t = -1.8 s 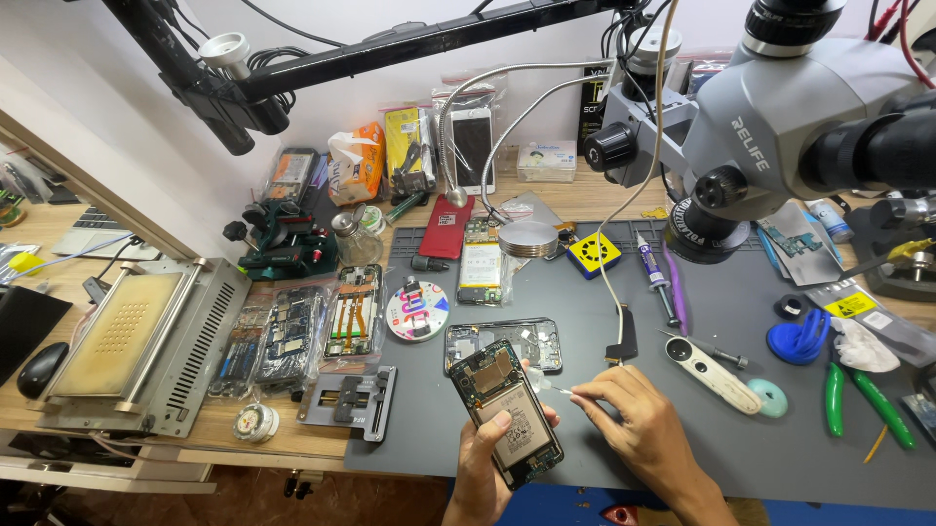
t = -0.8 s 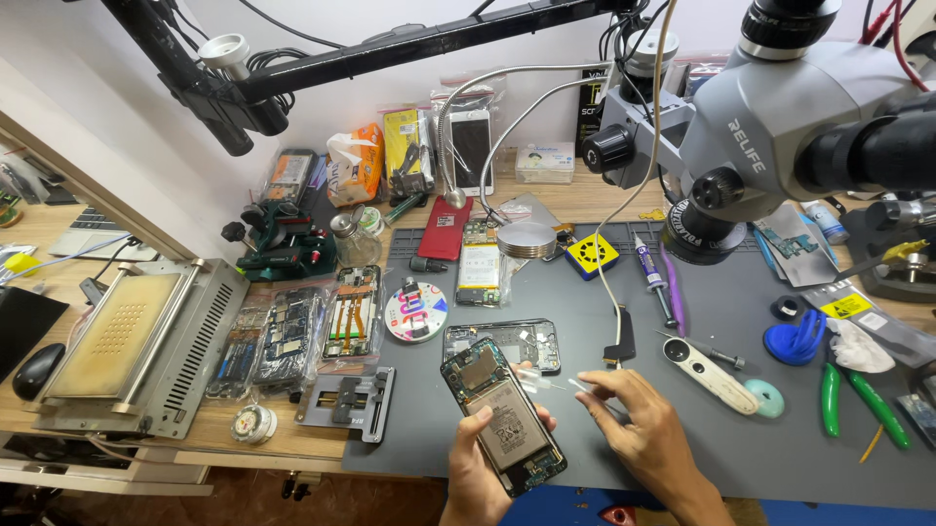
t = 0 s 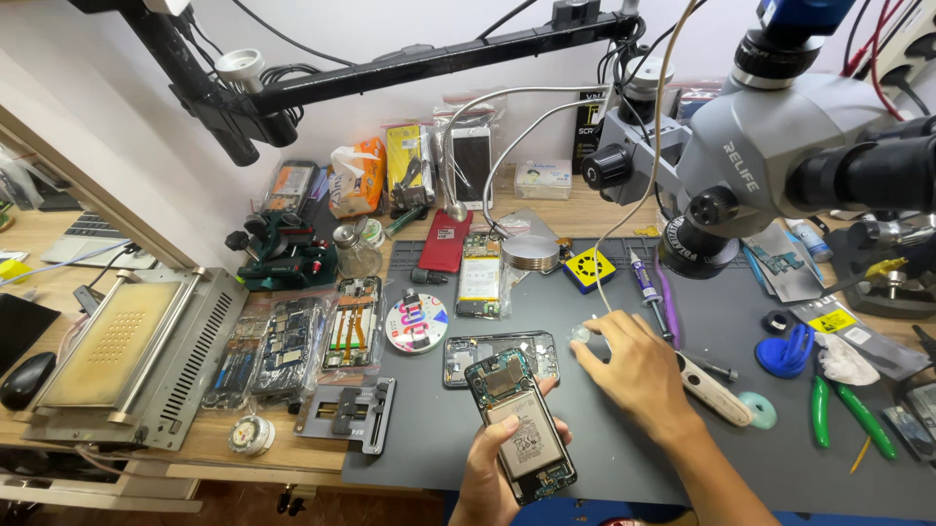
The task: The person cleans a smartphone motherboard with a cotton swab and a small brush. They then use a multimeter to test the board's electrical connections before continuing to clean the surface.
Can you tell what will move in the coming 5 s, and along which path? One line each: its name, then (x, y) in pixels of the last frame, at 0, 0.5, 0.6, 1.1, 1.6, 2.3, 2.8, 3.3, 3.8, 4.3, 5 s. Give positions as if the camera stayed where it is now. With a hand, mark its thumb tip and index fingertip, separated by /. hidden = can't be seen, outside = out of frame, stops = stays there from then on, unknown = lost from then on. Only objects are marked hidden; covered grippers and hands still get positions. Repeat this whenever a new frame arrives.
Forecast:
opened smartphone with exposed motherboard and battery: (521, 425) (500, 365) (507, 343) (510, 337) (517, 340) (520, 341) stops
white cotton swab: (597, 321) (589, 324) (570, 338) (537, 317) (540, 317) (534, 320) (534, 319) (536, 321) (535, 322) (535, 322) (553, 313)
left hand: (516, 426)/(549, 390) (506, 372)/(533, 345) (510, 350)/(539, 324) (470, 333)/(529, 314) (482, 334)/(548, 327) (485, 334)/(535, 313) (487, 335)/(548, 328) (489, 334)/(538, 312) (490, 334)/(541, 314) (491, 336)/(543, 321) (481, 335)/(545, 329)
right hand: (578, 354)/(590, 339) (598, 355)/(584, 338) (578, 369)/(564, 357) (534, 333)/(529, 322) (531, 332)/(530, 324) (528, 338)/(527, 328) (535, 333)/(532, 326) (535, 331)/(533, 322) (535, 333)/(532, 322) (535, 335)/(532, 322) (550, 333)/(545, 328)

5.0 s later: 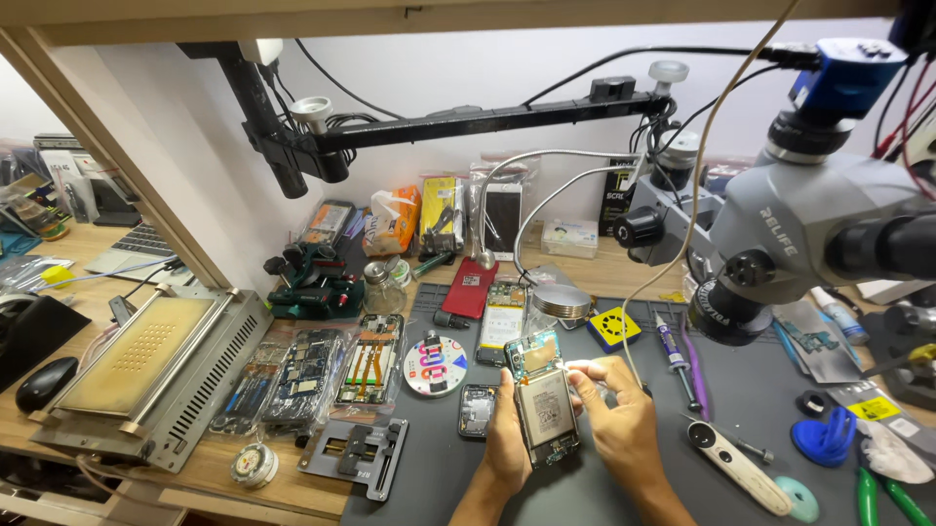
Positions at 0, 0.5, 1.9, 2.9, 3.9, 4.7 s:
white cotton swab: (579, 364) (567, 349) (541, 378) stops
left hand: (503, 381)/(569, 381) (496, 380)/(560, 373) (497, 388)/(551, 370) (502, 390)/(558, 373) stops
right hand: (576, 384)/(570, 379) (563, 372)/(556, 361) (554, 400)/(540, 384) (554, 399)/(544, 385) (560, 396)/(548, 385) (560, 395)/(548, 383)

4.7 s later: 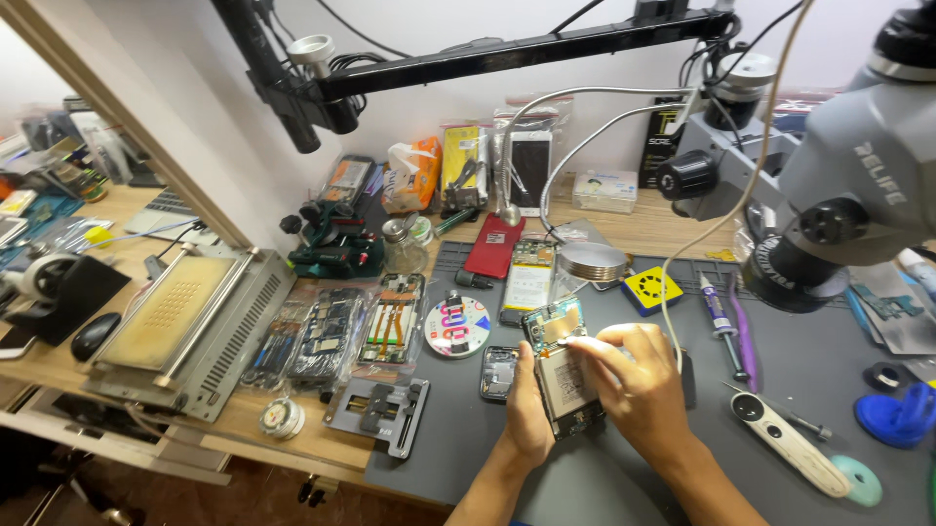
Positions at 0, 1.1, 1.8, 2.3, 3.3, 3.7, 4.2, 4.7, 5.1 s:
opened smartphone with exposed motherboard and battery: (563, 368) (565, 369) (538, 353) stops
white cotton swab: (572, 342) (573, 343) (612, 388) (600, 398) (596, 396) (591, 396) (592, 398) (593, 396) (605, 392)
left hand: (525, 352)/(587, 340) (527, 353)/(582, 337) (493, 345)/(552, 321) (506, 349)/(562, 326) (507, 350)/(572, 331) stops
right hand: (587, 359)/(574, 347) (592, 358)/(576, 347) (622, 416)/(620, 401) (608, 417)/(603, 404) (608, 416)/(603, 404) (603, 419)/(598, 409) (602, 421)/(598, 409) (604, 419)/(601, 409) (622, 414)/(607, 400)

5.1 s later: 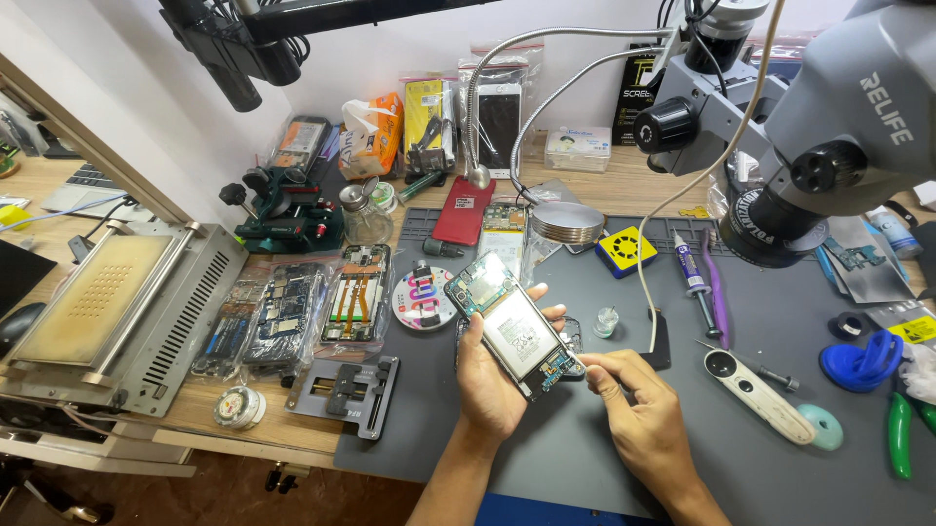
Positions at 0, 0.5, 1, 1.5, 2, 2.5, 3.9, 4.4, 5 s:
white cotton swab: (578, 358) (574, 366) (569, 369) (565, 370) (583, 358) (593, 347) (605, 343) (573, 362) (565, 365)
left hand: (475, 322)/(542, 299) (482, 325)/(547, 301) (486, 326)/(551, 302) (487, 325)/(550, 302) (505, 345)/(551, 310) (507, 347)/(555, 314) (506, 333)/(550, 341) (497, 335)/(532, 333) (499, 334)/(538, 339)
right hand: (596, 379)/(580, 366) (584, 387)/(576, 377) (580, 387)/(574, 380) (576, 389)/(570, 383) (597, 381)/(582, 371) (593, 376)/(582, 385) (612, 378)/(589, 362) (588, 382)/(583, 378) (581, 382)/(577, 376)

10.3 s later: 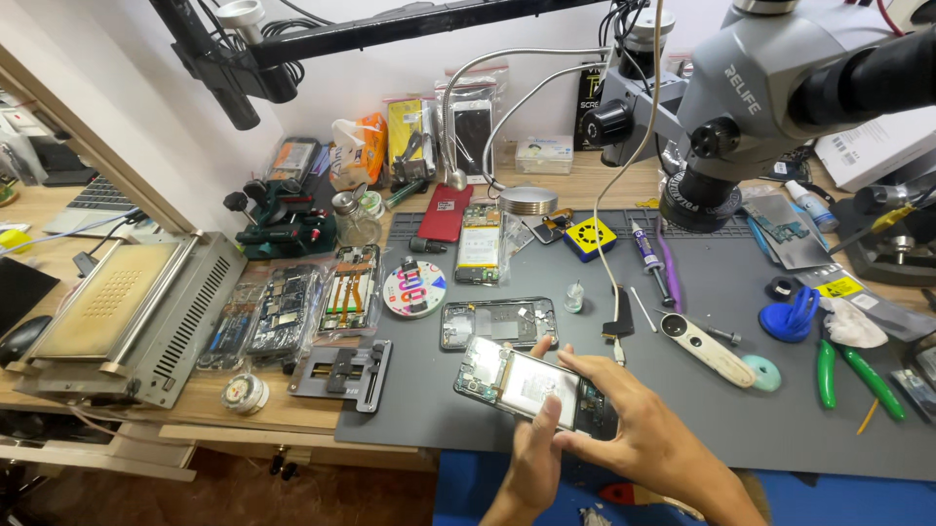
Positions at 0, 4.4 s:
opened smartphone with exposed motherboard and battery: (532, 390) (562, 363)
left hand: (554, 407)/(546, 351) (674, 399)/(700, 378)
right hand: (563, 449)/(563, 365) outside

